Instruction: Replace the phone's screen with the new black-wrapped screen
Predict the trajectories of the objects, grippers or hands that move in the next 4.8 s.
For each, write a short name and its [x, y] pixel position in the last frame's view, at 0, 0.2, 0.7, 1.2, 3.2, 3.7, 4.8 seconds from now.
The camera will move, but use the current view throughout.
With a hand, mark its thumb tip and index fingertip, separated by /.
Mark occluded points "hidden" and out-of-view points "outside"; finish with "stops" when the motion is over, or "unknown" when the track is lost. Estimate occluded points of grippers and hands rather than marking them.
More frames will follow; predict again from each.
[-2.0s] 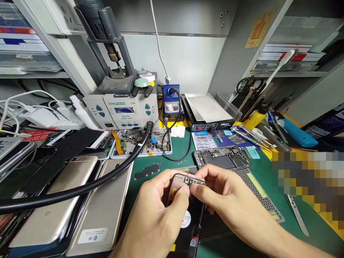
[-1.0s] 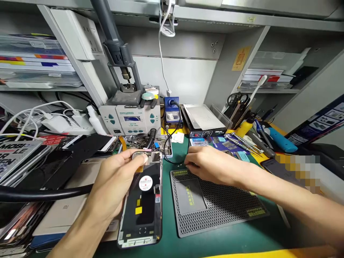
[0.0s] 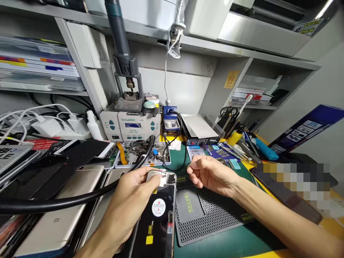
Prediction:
black phone screen assembly: [156, 219] [160, 219] [155, 214] [150, 216] [131, 220] [145, 233] [189, 228]
left hand: [166, 175]/[166, 180] [171, 176]/[171, 180] [164, 172]/[165, 174] [161, 172]/[160, 178] [151, 169]/[148, 173] [171, 186]/[172, 186] [205, 195]/[206, 194]
right hand: [192, 167]/[195, 170] [196, 173]/[200, 175] [188, 172]/[188, 177] [182, 172]/[184, 183] unknown

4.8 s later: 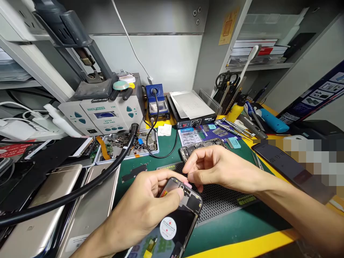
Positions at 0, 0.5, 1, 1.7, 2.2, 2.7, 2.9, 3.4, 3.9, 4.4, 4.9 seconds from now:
black phone screen assembly: [166, 231] [170, 225] [164, 209] [167, 210] [170, 213] [174, 213] [176, 216] [177, 218] [176, 218] [179, 220] [180, 220]
tiny metal bracket: hidden hidden [183, 166] [184, 163] [182, 170] [180, 173] [178, 174] [172, 176] [171, 179] [172, 179] [174, 177]
left hand: [187, 190]/[191, 186] [187, 186]/[189, 182] [172, 167]/[169, 164] [175, 172]/[174, 168] [180, 176]/[178, 170] [180, 176]/[180, 169] [177, 174]/[180, 170] [174, 177]/[177, 173] [172, 179]/[178, 172] [170, 179]/[179, 177] [173, 175]/[180, 174]
right hand: [192, 183]/[188, 178] [187, 176]/[188, 176] [185, 172]/[190, 173] [186, 165]/[184, 169] [185, 172]/[181, 174] [180, 179]/[181, 179] [182, 181]/[181, 176] [176, 175]/[177, 183] [177, 178]/[175, 187] [177, 181]/[174, 183] [176, 180]/[176, 182]

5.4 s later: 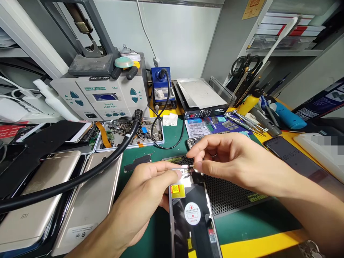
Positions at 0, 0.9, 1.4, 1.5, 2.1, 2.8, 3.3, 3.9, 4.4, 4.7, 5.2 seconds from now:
black phone screen assembly: [192, 217] [188, 214] [186, 213] [186, 213] [184, 213] [183, 203] [183, 203] [187, 212] stops
tiny metal bracket: [192, 165] [195, 157] [197, 157] [195, 155] [191, 168] [199, 152] [199, 152] [192, 161] [189, 163] [186, 168] [189, 169]
left hand: [185, 172]/[188, 174] [183, 168]/[187, 174] [182, 168]/[188, 172] [183, 168]/[189, 173] [183, 170]/[184, 171] [177, 162]/[174, 160] [170, 162]/[170, 165] [191, 175]/[198, 170] [188, 162]/[185, 175] [185, 161]/[182, 179] [187, 166]/[185, 180]
right hand: [194, 163]/[190, 163] [200, 160]/[195, 156] [201, 156]/[199, 158] [200, 154]/[195, 155] [200, 167]/[188, 172] [202, 156]/[199, 156] [202, 153]/[200, 156] [196, 164]/[191, 157] [195, 168]/[188, 167] [196, 174]/[186, 174] [193, 170]/[193, 175]

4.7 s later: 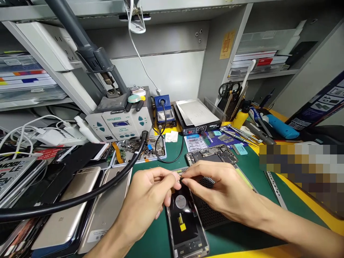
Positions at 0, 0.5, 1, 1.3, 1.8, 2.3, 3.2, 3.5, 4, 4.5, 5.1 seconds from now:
black phone screen assembly: [184, 217] [184, 217] [185, 209] [181, 202] [180, 198] [181, 200] [183, 202] [183, 203] [182, 200] stops
left hand: [179, 171]/[179, 187] [180, 175]/[180, 187] [176, 198]/[181, 181] [169, 196]/[172, 179] [168, 191]/[171, 179] unknown
right hand: [189, 182]/[181, 183] [185, 179]/[186, 183] [187, 171]/[192, 177] [189, 179]/[188, 182] [185, 187]/[180, 188] [183, 188]/[183, 191] [187, 177]/[186, 180] [183, 179]/[182, 181] [181, 176]/[181, 180] [181, 176]/[186, 184] [180, 176]/[180, 179]

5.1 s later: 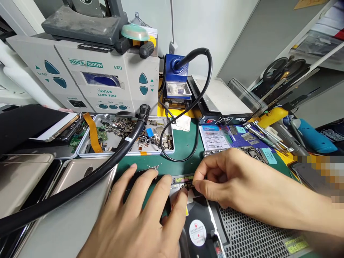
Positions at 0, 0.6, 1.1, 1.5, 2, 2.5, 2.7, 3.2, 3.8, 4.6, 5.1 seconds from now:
black phone screen assembly: [198, 229] [198, 232] [198, 235] [198, 241] [198, 242] [197, 239] stops
tiny metal bracket: [192, 186] [192, 187] [189, 187] [190, 193] [190, 201] [191, 187] [190, 187] [191, 190] [190, 191] hidden hidden
left hand: [179, 213]/[182, 195] [182, 218]/[182, 196] [179, 222]/[182, 198] [173, 219]/[181, 195] [178, 217]/[181, 197] [182, 227]/[184, 195] [181, 229]/[183, 197] [181, 228]/[182, 196] [177, 218]/[179, 196] [164, 217]/[179, 199] [165, 219]/[179, 199]
right hand: [200, 191]/[199, 196] [199, 191]/[197, 198] [194, 191]/[197, 197] [195, 212]/[195, 220] [194, 199]/[198, 212] [196, 190]/[194, 202] [195, 189]/[195, 202] [197, 190]/[202, 205] [199, 191]/[203, 206] [196, 195]/[192, 208] [195, 195]/[192, 207]

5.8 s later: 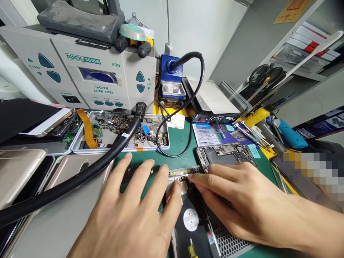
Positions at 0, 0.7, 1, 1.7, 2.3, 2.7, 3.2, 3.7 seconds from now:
black phone screen assembly: [191, 222] [192, 213] [193, 212] [191, 205] [189, 204] [188, 202] [189, 202] [190, 204]
left hand: [175, 207]/[180, 186] [160, 194]/[173, 183] [167, 193]/[181, 185] [171, 193]/[180, 186] [169, 193]/[179, 187] [158, 195]/[174, 181] [168, 193]/[179, 185] [172, 191]/[181, 185]
right hand: [205, 190]/[193, 189] [204, 202]/[186, 183] [206, 200]/[187, 183] [208, 201]/[190, 184] [203, 197]/[185, 186] [202, 198]/[183, 184] [202, 203]/[185, 187] [209, 202]/[190, 186]

